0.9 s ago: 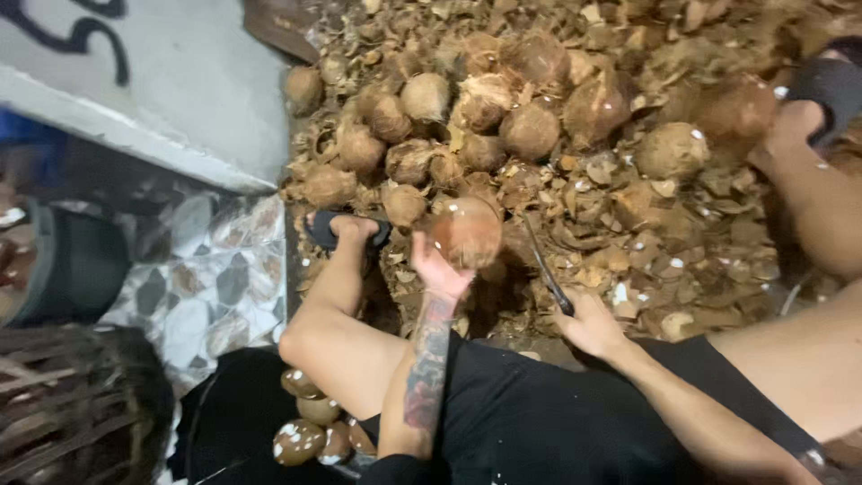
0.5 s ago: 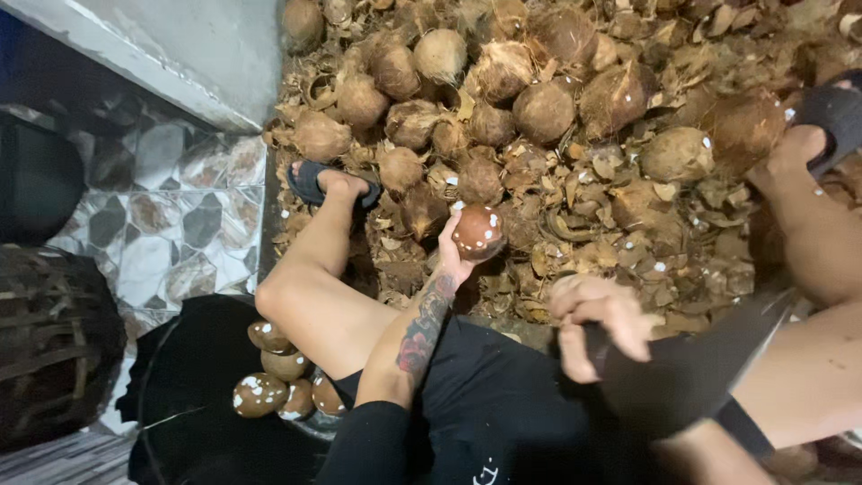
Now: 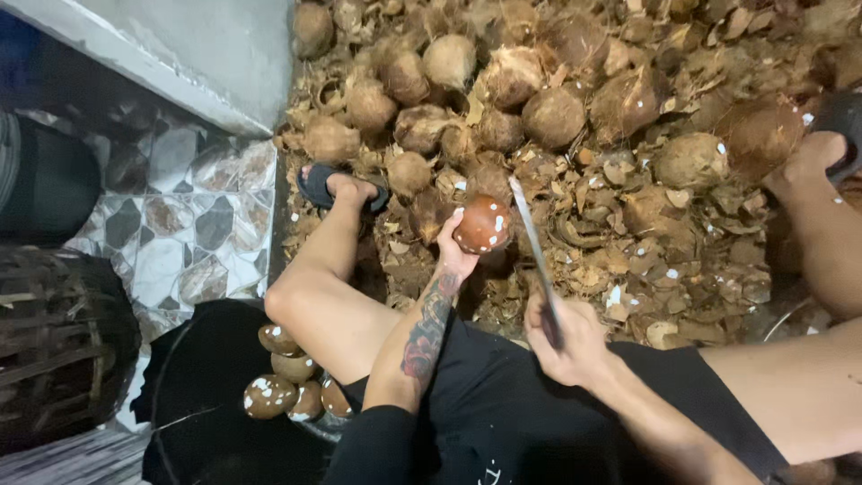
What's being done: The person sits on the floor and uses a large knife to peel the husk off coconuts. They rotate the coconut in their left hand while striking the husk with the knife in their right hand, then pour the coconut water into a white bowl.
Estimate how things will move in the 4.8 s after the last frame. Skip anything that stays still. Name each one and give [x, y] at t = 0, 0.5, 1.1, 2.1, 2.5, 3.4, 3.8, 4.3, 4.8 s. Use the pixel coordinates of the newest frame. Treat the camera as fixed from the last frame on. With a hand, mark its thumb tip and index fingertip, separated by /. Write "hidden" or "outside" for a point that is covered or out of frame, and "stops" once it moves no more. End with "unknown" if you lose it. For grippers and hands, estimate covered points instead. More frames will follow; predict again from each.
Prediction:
large dark curved knife: [536, 263] [562, 254] [565, 242] [534, 258] [602, 353] [534, 290] [558, 267] [524, 257] [591, 368]
left hand: [461, 216]/[473, 214] [438, 212]/[470, 213] [447, 213]/[470, 215] [450, 218]/[475, 215] [449, 211]/[473, 211] [470, 212]/[478, 208] [455, 207]/[473, 212] [471, 202]/[487, 211] [468, 218]/[490, 228]
right hand: [536, 332]/[535, 338] [560, 313]/[568, 312] [559, 306]/[564, 301] [507, 317]/[519, 310] [541, 302]/[547, 311] [538, 373]/[540, 369] [553, 311]/[556, 308] [545, 314]/[550, 302] [550, 332]/[555, 325]

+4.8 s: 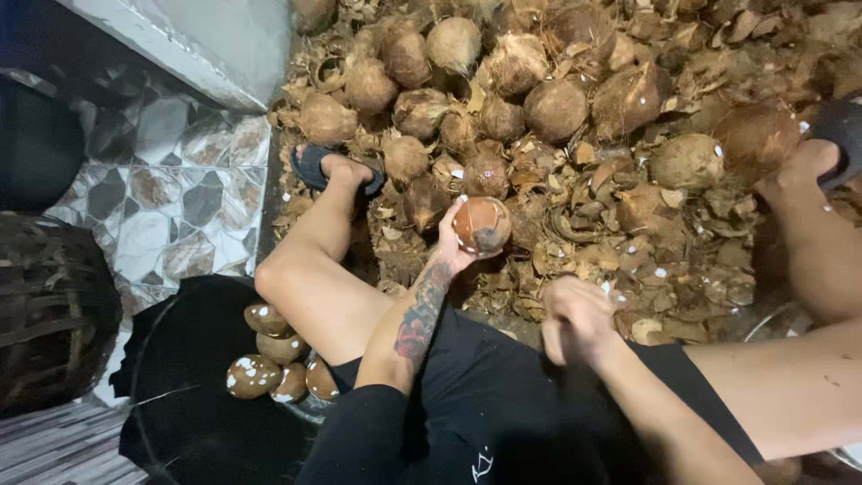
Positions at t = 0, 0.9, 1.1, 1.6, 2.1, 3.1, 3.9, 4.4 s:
brown coconut with white patches: [481, 225] [477, 217] [476, 219] [483, 206] [471, 210] [468, 204] [544, 140] outside
large dark curved knife: [576, 357] [565, 274] [555, 224] [557, 254] [527, 253] [607, 183] [804, 222] outside
left hand: [464, 201]/[485, 213] [452, 188]/[470, 192] [457, 184]/[479, 189] [449, 188]/[473, 191] [459, 198]/[461, 188] [458, 193]/[462, 184] [513, 125]/[542, 140] outside
right hand: [539, 319]/[544, 313] [566, 296]/[570, 279] [557, 303]/[562, 304] [560, 298]/[569, 302] [531, 302]/[538, 299] [552, 281]/[558, 289] [734, 292]/[732, 310] outside

